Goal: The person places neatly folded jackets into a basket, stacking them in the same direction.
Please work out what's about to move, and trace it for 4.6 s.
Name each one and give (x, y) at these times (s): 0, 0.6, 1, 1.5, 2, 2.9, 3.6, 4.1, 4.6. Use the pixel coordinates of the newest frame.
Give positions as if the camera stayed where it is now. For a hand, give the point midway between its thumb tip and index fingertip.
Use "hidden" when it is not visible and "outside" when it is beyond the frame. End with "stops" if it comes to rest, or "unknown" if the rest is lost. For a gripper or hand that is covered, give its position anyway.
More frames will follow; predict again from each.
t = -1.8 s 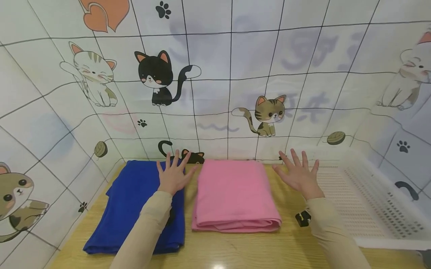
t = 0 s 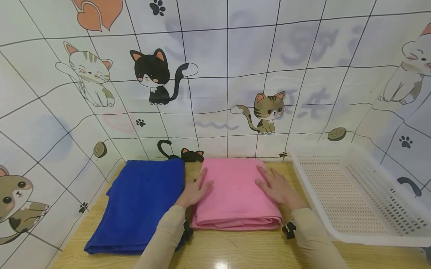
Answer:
folded pink jacket: (235, 193) (235, 192) (235, 193) (234, 194) (234, 195) (232, 192) (234, 186) (236, 184) (244, 184)
left hand: (211, 175) (211, 179) (209, 179) (209, 180) (208, 180) (207, 179) (207, 170) (206, 167) (211, 169)
right hand: (261, 173) (261, 174) (259, 175) (261, 177) (261, 178) (257, 174) (261, 165) (266, 165) (276, 167)

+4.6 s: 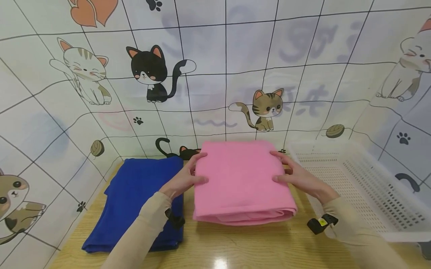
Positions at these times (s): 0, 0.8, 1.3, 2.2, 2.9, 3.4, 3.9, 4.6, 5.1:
folded pink jacket: (242, 182) (255, 176) (268, 175) (289, 171) (308, 172) (321, 174) (333, 176) (352, 177) (356, 178)
left hand: (210, 167) (221, 161) (232, 159) (250, 155) (268, 155) (279, 157) (291, 159) (312, 159) (319, 160)
right hand: (274, 164) (288, 159) (301, 157) (322, 151) (342, 151) (353, 152) (362, 152) unknown

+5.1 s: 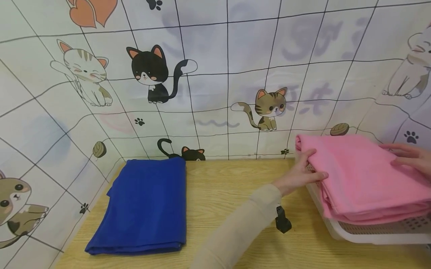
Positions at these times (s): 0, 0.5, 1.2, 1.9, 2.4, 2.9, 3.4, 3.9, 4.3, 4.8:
folded pink jacket: (363, 179) (362, 181) (357, 191) (348, 191) stops
left hand: (324, 161) (330, 170) (326, 179) (317, 173) (304, 171) (284, 169) (264, 169) (249, 166) (238, 165) (229, 168)

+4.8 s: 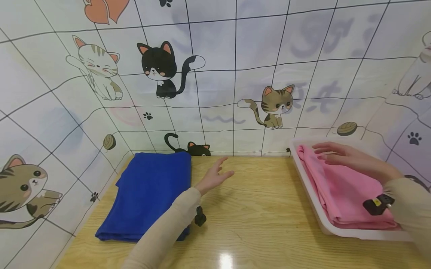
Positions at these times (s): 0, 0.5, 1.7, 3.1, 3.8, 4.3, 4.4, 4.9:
left hand: (234, 164) (230, 163) (213, 162) (184, 164) (164, 166) (151, 168) (149, 169) (139, 172)
right hand: (321, 153) (311, 152) (276, 155) (260, 166) (247, 169) (237, 176) (235, 177) (230, 183)

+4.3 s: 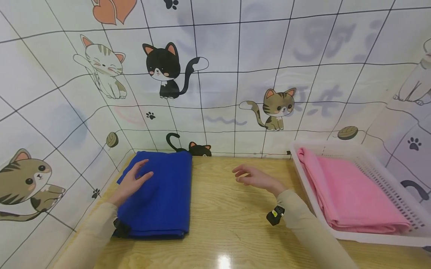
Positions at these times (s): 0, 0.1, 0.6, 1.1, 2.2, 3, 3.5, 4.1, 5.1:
folded blue jacket: (151, 194) (151, 194) (151, 194) (154, 194) (159, 195) (178, 199) (188, 197) (193, 198) (202, 199)
left hand: (153, 166) (151, 167) (140, 170) (131, 172) (138, 181) (146, 185) (157, 186) (163, 186) (171, 181)
right hand: (237, 176) (235, 177) (230, 184) (231, 187) (230, 192) (217, 185) (218, 178) (221, 180) (231, 180)

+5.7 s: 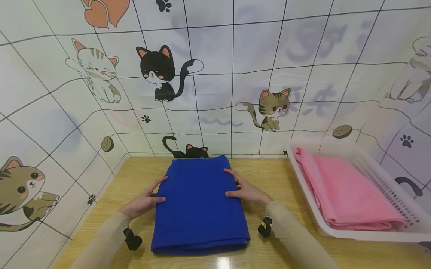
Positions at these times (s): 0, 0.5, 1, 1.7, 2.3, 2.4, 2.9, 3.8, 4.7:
folded blue jacket: (199, 204) (200, 204) (206, 202) (215, 199) (220, 195) (222, 194) (232, 190) (250, 186) (270, 179)
left hand: (169, 188) (171, 187) (179, 181) (186, 179) (192, 173) (193, 172) (203, 168) (219, 163) (235, 155)
right hand: (228, 181) (229, 181) (235, 178) (243, 175) (249, 170) (251, 168) (260, 165) (278, 160) (300, 154)

